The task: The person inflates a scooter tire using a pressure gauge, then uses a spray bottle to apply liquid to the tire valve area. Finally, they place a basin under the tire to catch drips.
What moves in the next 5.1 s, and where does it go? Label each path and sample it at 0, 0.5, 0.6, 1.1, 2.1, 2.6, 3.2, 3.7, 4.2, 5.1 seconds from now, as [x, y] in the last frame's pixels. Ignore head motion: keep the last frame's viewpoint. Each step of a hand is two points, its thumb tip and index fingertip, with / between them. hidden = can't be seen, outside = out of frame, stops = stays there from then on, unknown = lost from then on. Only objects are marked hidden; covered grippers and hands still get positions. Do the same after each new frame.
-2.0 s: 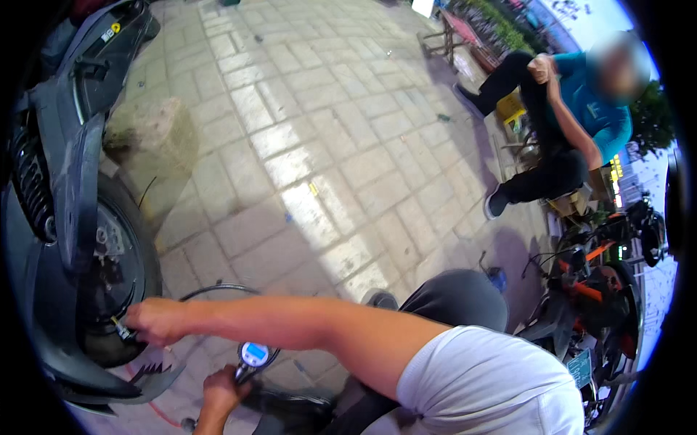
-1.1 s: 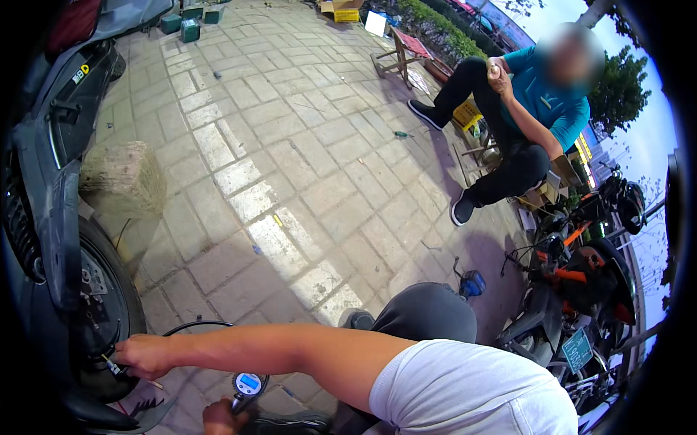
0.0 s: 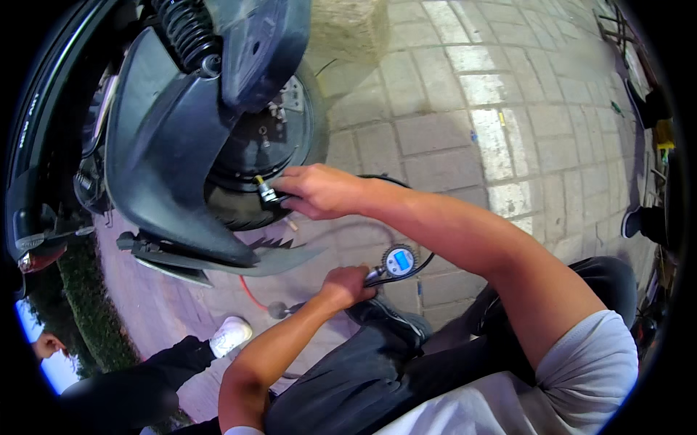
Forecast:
digital tire inflator gauge with hose: [399, 262] [407, 264] [407, 262] [405, 260] [402, 260] [402, 260] [386, 265] [341, 286] [218, 306] hidden
left hand: [376, 293]/[365, 278] [378, 299]/[368, 285] [377, 297]/[366, 284] [376, 295]/[365, 282] [376, 295]/[354, 263] [374, 295]/[361, 280] [357, 292]/[344, 265] [315, 304]/[302, 278] [201, 302]/[191, 292] [308, 286]/[304, 279]
right hand: [293, 206]/[276, 188] [294, 216]/[282, 200] [294, 216]/[283, 200] [294, 216]/[282, 200] [292, 215]/[278, 199] [293, 214]/[276, 197] [324, 237]/[307, 218] [444, 137]/[446, 144] [353, 289]/[348, 279] [382, 196]/[382, 193]

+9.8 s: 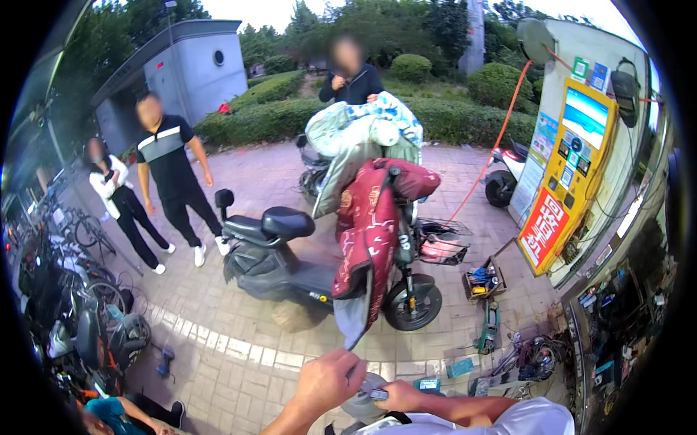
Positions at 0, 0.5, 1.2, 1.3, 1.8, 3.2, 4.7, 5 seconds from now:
gray pump spray bottle with blue knob: [365, 398] [257, 377] [160, 305] [156, 301] [140, 270] [187, 191] [165, 223] [172, 222]
left hand: [361, 367]/[357, 368] [233, 359]/[231, 364] [132, 280]/[130, 292] [130, 275]/[127, 286] [128, 255]/[125, 262] [181, 170]/[178, 171] [160, 203]/[164, 201] [170, 211]/[175, 209]
right hand: [377, 404]/[377, 395] [267, 386]/[270, 382] [179, 322]/[183, 319] [173, 317]/[176, 315] [142, 279]/[144, 280] [180, 204]/[183, 206] [166, 227]/[167, 231] [170, 223]/[170, 227]

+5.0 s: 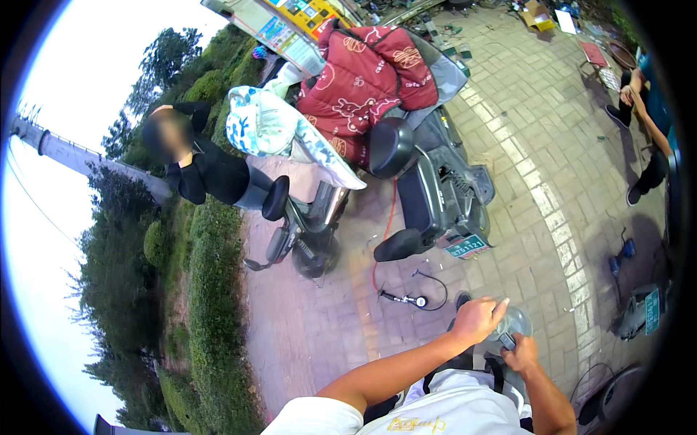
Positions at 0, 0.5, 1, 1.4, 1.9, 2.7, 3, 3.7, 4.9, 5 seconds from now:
gray pump spray bottle with blue knob: [507, 328] [501, 309] [507, 297] [516, 285] [517, 288] [514, 289] [514, 286] [518, 290] [513, 284] [513, 282]
left hand: [506, 304]/[489, 316] [493, 298]/[480, 305] [501, 295]/[491, 297] [515, 280]/[507, 282] [519, 297]/[514, 296] [514, 304]/[514, 302] [515, 301]/[515, 299] stops
right hand: [504, 353]/[511, 347] [484, 340]/[490, 333] [493, 321]/[496, 316] [505, 304]/[507, 301] [503, 312]/[506, 308] [508, 309]/[510, 307] [509, 309]/[510, 306] [508, 308]/[510, 306] [511, 303]/[516, 294] [511, 305]/[515, 297]

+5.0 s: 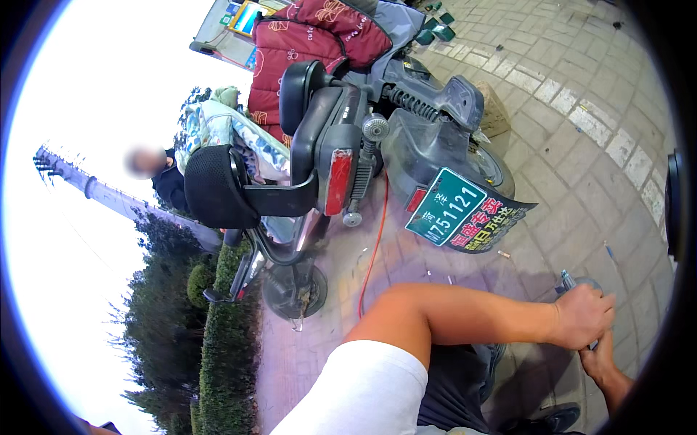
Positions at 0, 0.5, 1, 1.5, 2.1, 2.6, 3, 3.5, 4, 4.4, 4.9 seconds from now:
gray pump spray bottle with blue knob: [580, 288] [579, 287] [586, 289] [611, 268] [632, 233] stops
black mud flap with red and yellow lettering: [493, 223] [493, 223] [493, 223] [493, 223] [477, 234] [471, 231] [466, 220] [459, 213] [467, 213] stops
left hand: [592, 335]/[595, 321] [599, 337]/[601, 322] [594, 334]/[597, 321] [510, 302]/[512, 301] [462, 250]/[471, 261] [452, 269]/[454, 258] [455, 253]/[451, 240] [418, 223]/[418, 208] [448, 293]/[457, 282] [431, 313]/[437, 307] [437, 333]/[439, 330]
right hand: [578, 342]/[588, 320] [584, 333]/[589, 313] [583, 341]/[594, 314] [615, 294]/[619, 290] [607, 354]/[617, 369] [505, 215]/[492, 229] [485, 194]/[494, 189] [443, 165]/[454, 158] [590, 245]/[583, 246] [638, 333]/[639, 315] [636, 267]/[650, 261]

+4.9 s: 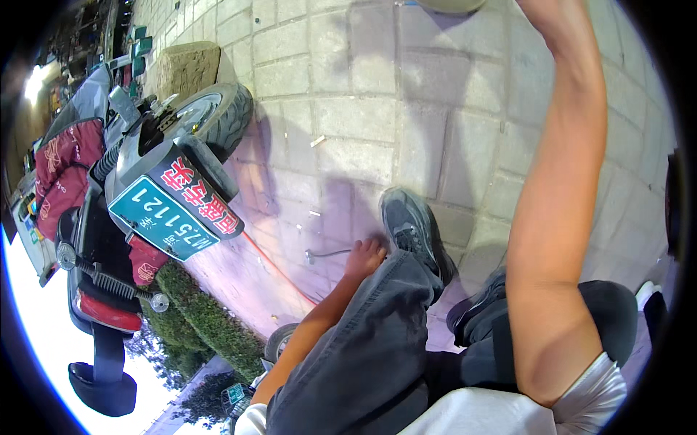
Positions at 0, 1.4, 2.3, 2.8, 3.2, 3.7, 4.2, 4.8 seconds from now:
gray pump spray bottle with blue knob: [452, 4] [319, 82] [284, 130] [241, 118] [233, 118] [220, 112] [222, 110] [312, 145]
left hand: [380, 258]/[378, 254] [284, 135]/[281, 130] [300, 158]/[320, 146] [296, 172]/[323, 164] [295, 168]/[331, 160] [310, 160]/[346, 154] [314, 159]/[347, 153] [336, 203]/[357, 195]
right hand: outside [353, 119]/[353, 102] [305, 156]/[317, 141] [240, 71]/[278, 105] [220, 82]/[262, 103] [189, 78]/[226, 91] [193, 77]/[233, 90] [338, 100]/[358, 160]

